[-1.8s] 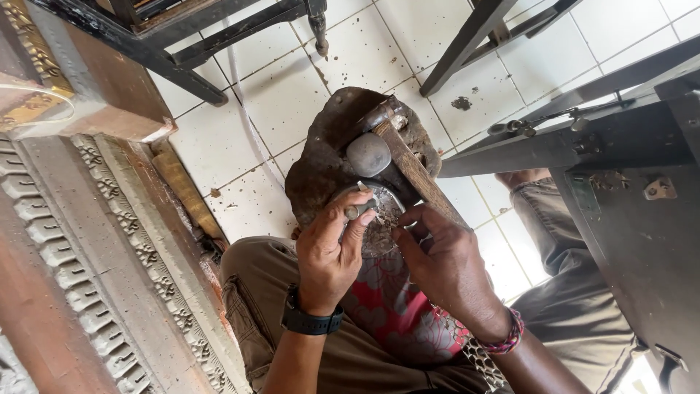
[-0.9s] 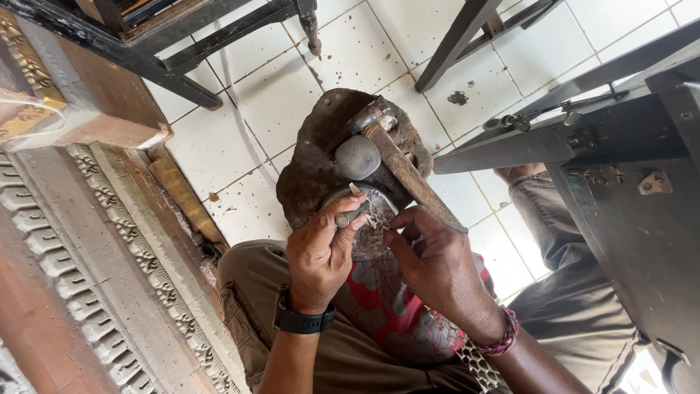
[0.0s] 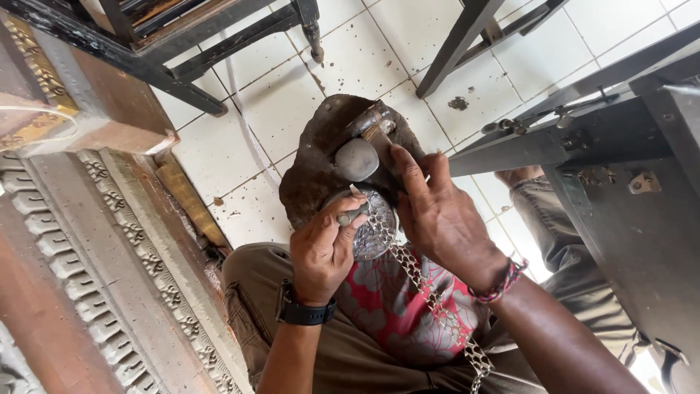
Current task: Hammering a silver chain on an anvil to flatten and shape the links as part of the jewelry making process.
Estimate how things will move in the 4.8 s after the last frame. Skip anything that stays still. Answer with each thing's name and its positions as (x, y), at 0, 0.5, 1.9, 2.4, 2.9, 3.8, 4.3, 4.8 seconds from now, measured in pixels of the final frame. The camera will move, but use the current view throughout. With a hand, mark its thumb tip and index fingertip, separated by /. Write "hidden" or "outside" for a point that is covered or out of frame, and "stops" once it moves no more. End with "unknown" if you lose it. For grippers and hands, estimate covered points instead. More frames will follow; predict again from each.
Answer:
wooden-handled hammer: (396, 162) (458, 227) outside (416, 277) (422, 207) (417, 193) stops
right hand: (402, 198)/(398, 148) (453, 258)/(479, 198) (491, 345)/(471, 327) (404, 294)/(386, 255) (391, 242)/(422, 232) (387, 231)/(415, 222) stops

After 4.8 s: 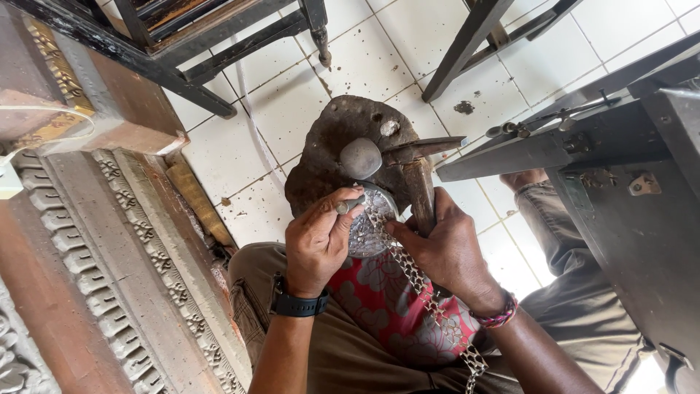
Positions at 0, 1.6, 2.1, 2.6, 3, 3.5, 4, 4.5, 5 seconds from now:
wooden-handled hammer: (420, 186) (459, 215) (560, 292) (395, 247) (423, 130) (402, 166) stops
silver link chain: (431, 304) (438, 314) (438, 314) (438, 314) (438, 314) (438, 314) (434, 313) (458, 378) (495, 367)
small steel punch: (349, 205) (352, 207) (354, 207) (352, 208) (350, 210) (344, 202) (282, 213) (335, 280) (366, 331)
left hand: (361, 208)/(361, 196) (355, 217)/(356, 202) (358, 213)/(356, 196) (351, 215)/(350, 190) (360, 213)/(358, 202) (357, 205)/(354, 194) (290, 219)/(307, 213) (395, 274)/(357, 290) (436, 316)/(400, 340)
right hand: (391, 226)/(417, 216) (463, 269)/(439, 238) (490, 251)/(487, 259) (400, 268)/(383, 236) (419, 164)/(417, 102) (390, 241)/(407, 225) (392, 253)/(394, 253) (418, 303)/(418, 301) outside/(496, 372)

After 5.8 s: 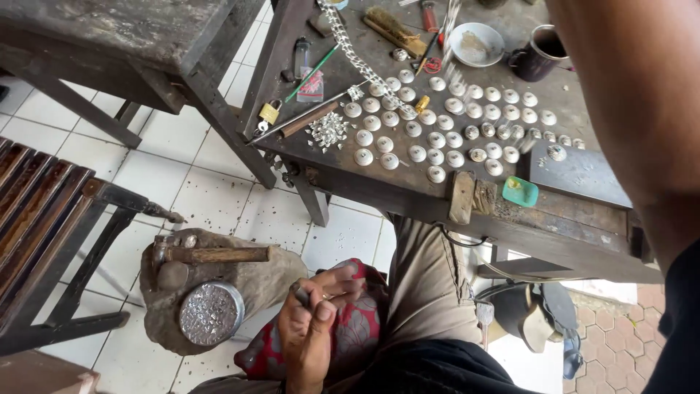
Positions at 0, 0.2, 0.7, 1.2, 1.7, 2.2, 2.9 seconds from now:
silver link chain: (451, 33) (421, 23) hidden hidden hidden hidden hidden
small steel punch: (303, 295) (278, 305) (204, 376) outside (199, 338) hidden hidden
left hand: (328, 306)/(327, 308) (303, 308)/(301, 313) (176, 366)/(199, 382) (175, 377)/(204, 381) (197, 338)/(206, 324) (233, 325)/(177, 338) (247, 307)/(183, 316)
right hand: (391, 55)/(387, 53) (389, 64)/(381, 51) (272, 197)/(250, 181) (264, 298)/(228, 279) (236, 334)/(234, 331) (223, 275)/(223, 278) (231, 282)/(230, 276)

